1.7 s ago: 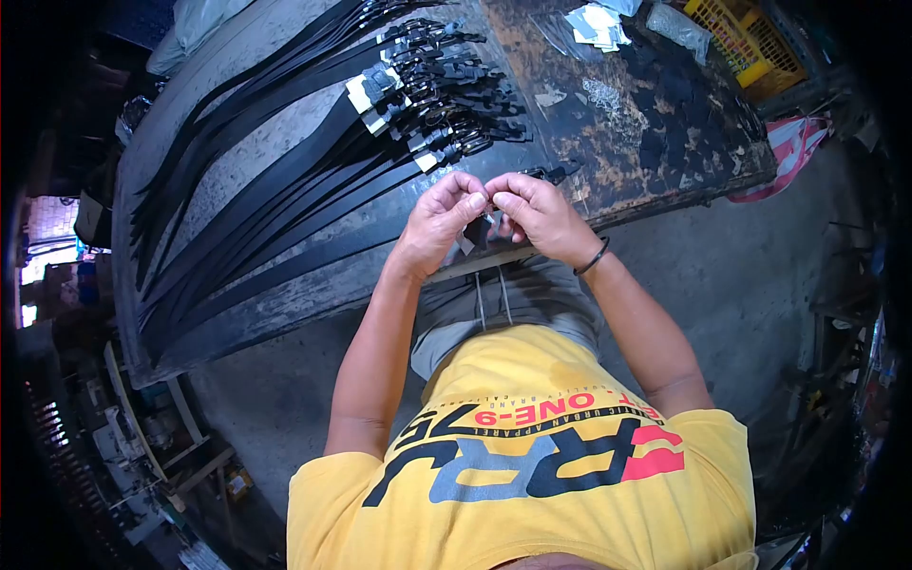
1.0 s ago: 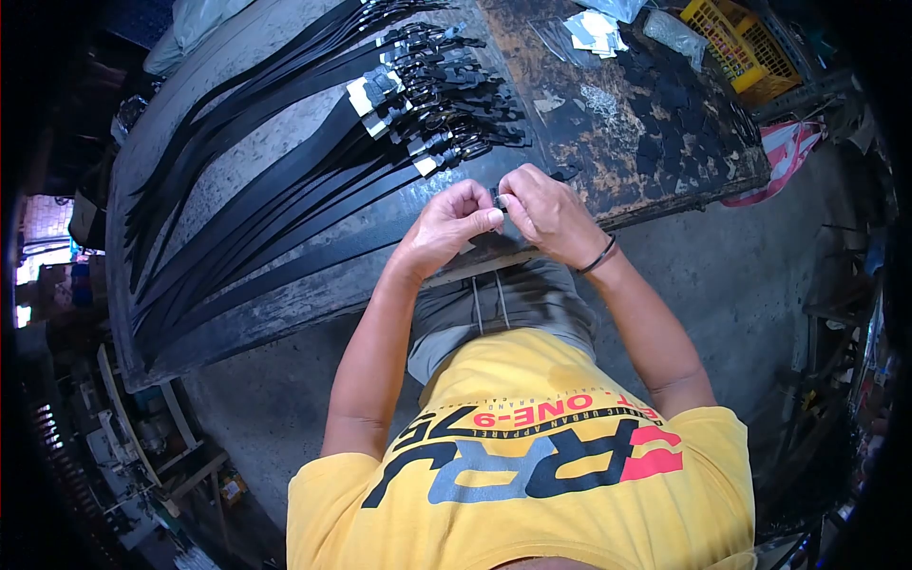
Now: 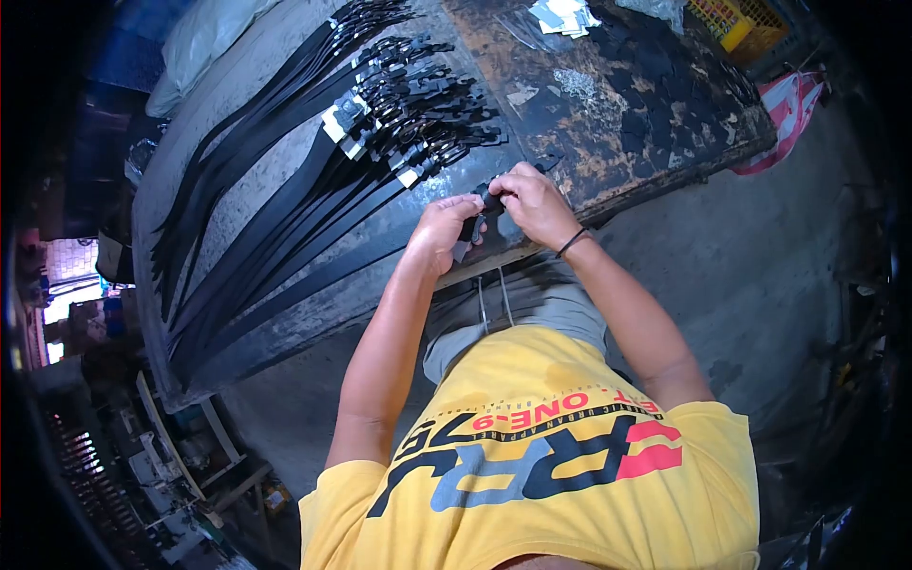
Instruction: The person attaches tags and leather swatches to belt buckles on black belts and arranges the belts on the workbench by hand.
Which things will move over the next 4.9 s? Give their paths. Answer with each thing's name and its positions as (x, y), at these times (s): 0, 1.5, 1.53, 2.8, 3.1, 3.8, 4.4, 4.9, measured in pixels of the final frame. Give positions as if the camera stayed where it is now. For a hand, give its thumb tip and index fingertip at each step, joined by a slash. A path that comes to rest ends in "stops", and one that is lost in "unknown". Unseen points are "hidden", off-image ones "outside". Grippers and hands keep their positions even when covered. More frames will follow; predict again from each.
small paper tag: (460, 251) (457, 235) (460, 233) (465, 230) (466, 227) (475, 226) stops
black leather swatch: (469, 228) hidden hidden (475, 207) stops
left hand: (480, 200)/(485, 204) (476, 190)/(474, 197) (475, 190)/(471, 195) (466, 195)/(466, 183) (461, 190)/(464, 183) (467, 183)/(462, 172) (471, 175)/(472, 171) (466, 175)/(464, 172)

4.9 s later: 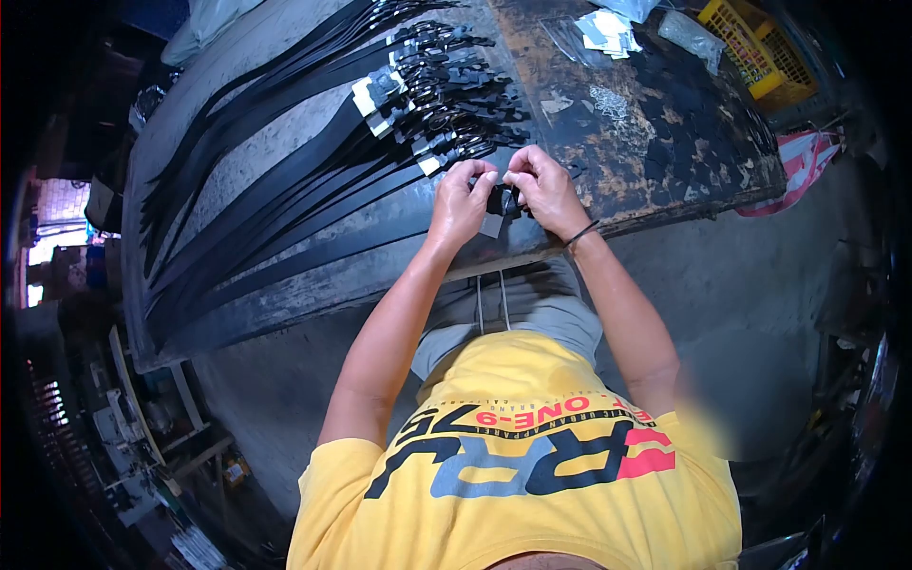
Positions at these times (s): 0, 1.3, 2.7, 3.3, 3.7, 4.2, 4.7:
left hand: (493, 173)/(490, 170) (495, 182)/(492, 173) (495, 184)/(494, 177) (499, 188)/(497, 185) (500, 190)/(498, 187) (495, 201)/(482, 178) (483, 219)/(495, 202)
right hand: (510, 177)/(513, 170) (507, 178)/(515, 169) (510, 185)/(508, 177) (512, 187)/(511, 186) (516, 186)/(513, 187) (536, 180)/(537, 173) (522, 218)/(525, 203)

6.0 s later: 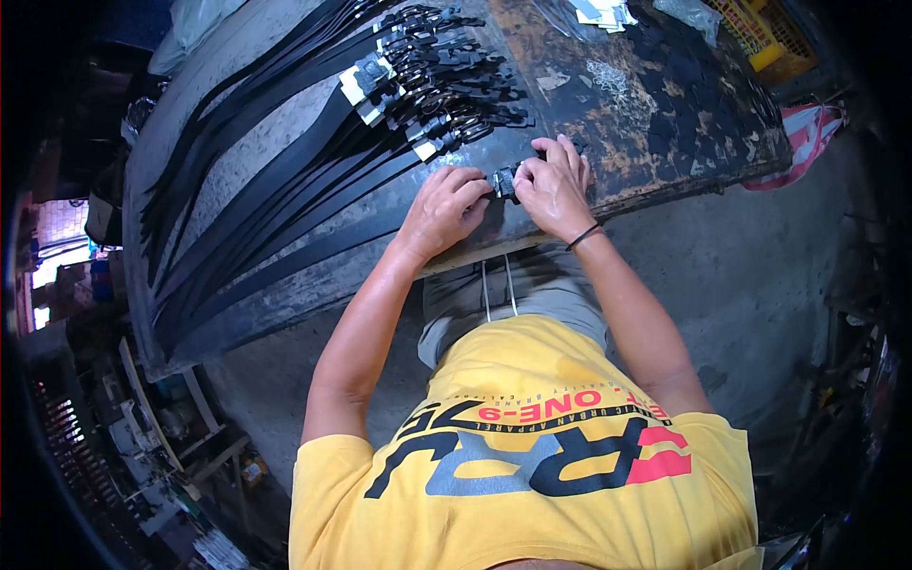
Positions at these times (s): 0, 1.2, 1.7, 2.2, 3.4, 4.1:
left hand: (481, 203)/(489, 187) (491, 202)/(500, 186) stops
right hand: (521, 180)/(524, 177) (526, 171)/(525, 166) (530, 178)/(528, 168) (527, 202)/(526, 188) stops

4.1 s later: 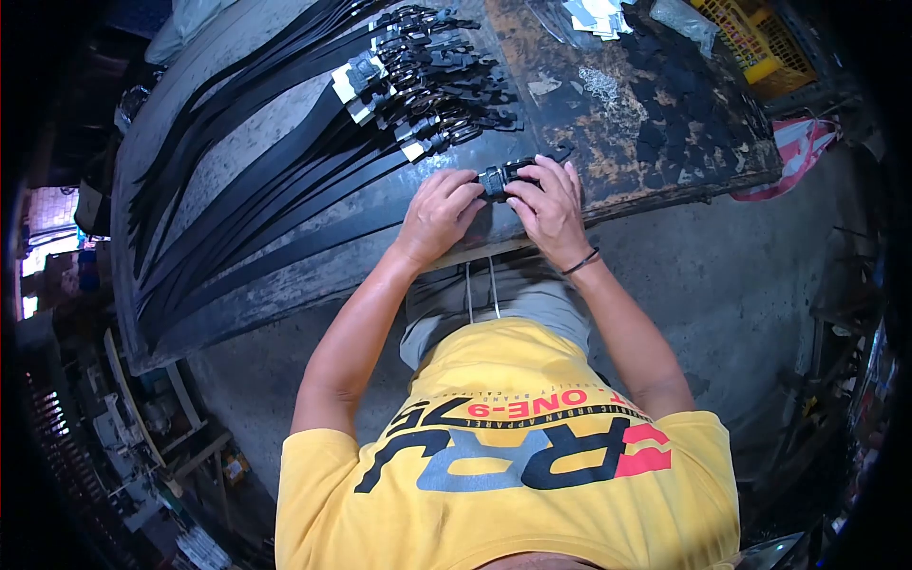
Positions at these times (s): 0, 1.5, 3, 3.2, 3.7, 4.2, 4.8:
black belt with buckle: (328, 237) (302, 252) (272, 132) stops
black belt with buckle: hidden (216, 119) (236, 86) (234, 95) (206, 141) (212, 113) (245, 85)
small paper tag: hidden (477, 189) (360, 73) stops
left hand: (481, 203)/(478, 187) (461, 216)/(450, 171) (206, 209)/(200, 193) (201, 205)/(196, 203) (187, 230)/(176, 227) (207, 156)/(199, 148) (252, 120)/(247, 107)
right hand: (513, 204)/(511, 189) (522, 199)/(510, 153) (391, 52)/(390, 45) (397, 47)/(392, 45) (408, 43)/(402, 44) (391, 45)/(386, 33) (382, 37)/(381, 28)

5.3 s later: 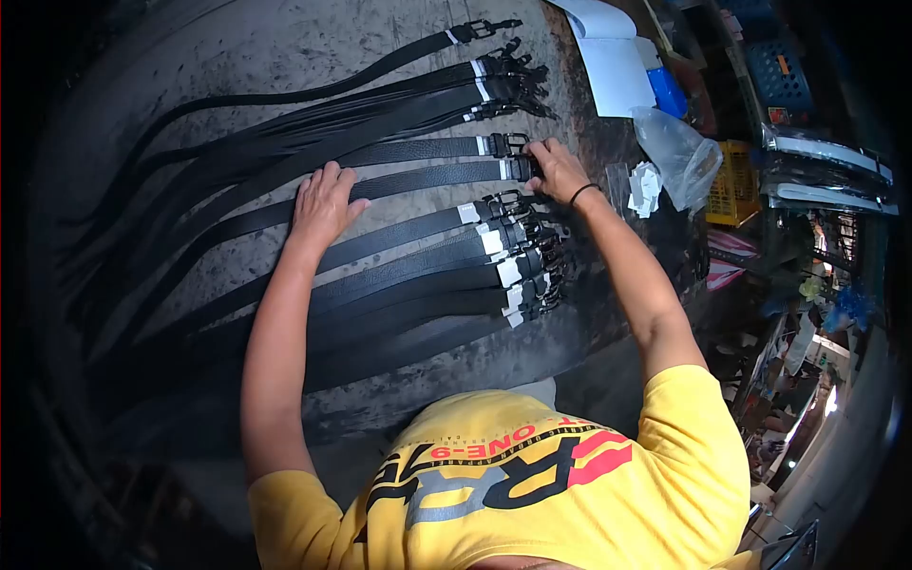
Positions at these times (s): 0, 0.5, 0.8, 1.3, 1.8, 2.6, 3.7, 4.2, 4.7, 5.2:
black belt with buckle: (363, 188) (359, 153) (409, 261) (407, 379) (431, 374) (407, 381) (407, 381) (407, 381) (429, 375) (411, 375)
left hand: (361, 204)/(351, 179) (209, 244)/(204, 207) (85, 411)/(69, 395) (88, 468)/(78, 448) (337, 400)/(325, 383) (502, 387)/(489, 379) (498, 396)/(482, 392) (484, 392)/(477, 383) (530, 369)/(533, 348) (524, 362)/(521, 351)
right hand: (531, 183)/(526, 148) (631, 153)/(627, 140) (749, 261)/(748, 248) (620, 358)/(618, 346) (567, 340)/(570, 324) (691, 305)/(690, 300) (661, 307)/(658, 302) (547, 343)/(540, 339) (591, 346)/(588, 339) (655, 281)/(652, 275)

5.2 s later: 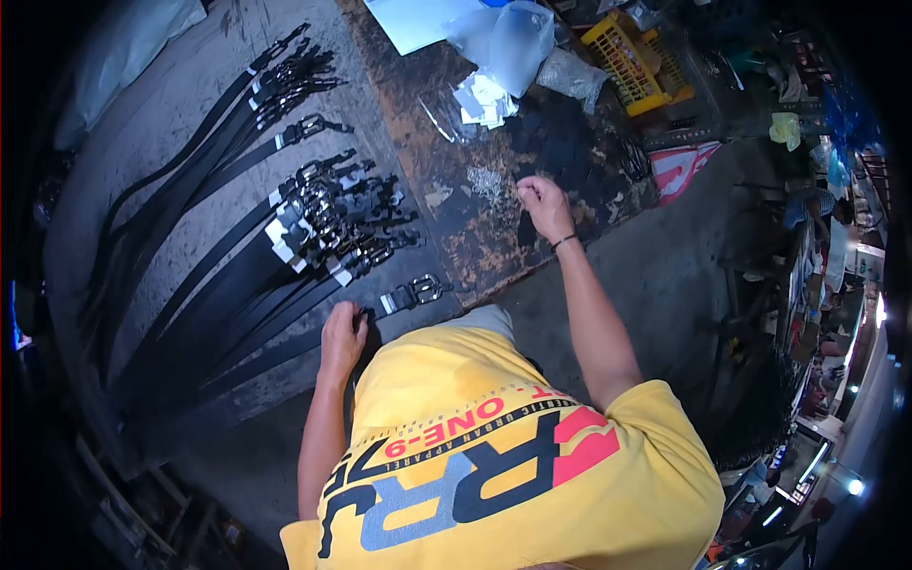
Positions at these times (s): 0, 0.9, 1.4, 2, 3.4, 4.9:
black leather swatch: (524, 204) (358, 270) (368, 295) (352, 289) (371, 269) (367, 276)
small paper tag: hidden (412, 194) (374, 287) (343, 278) (376, 300) (375, 284)
left hand: (366, 320)/(357, 309) (345, 270)/(344, 252) (371, 291)/(371, 281) (346, 289)/(351, 280) (361, 267)/(371, 263) (366, 273)/(363, 265)
right hand: (522, 189)/(520, 185) (431, 180)/(421, 167) (446, 211)/(442, 207) (490, 155)/(493, 155) (380, 255)/(380, 262) (376, 272)/(377, 265)

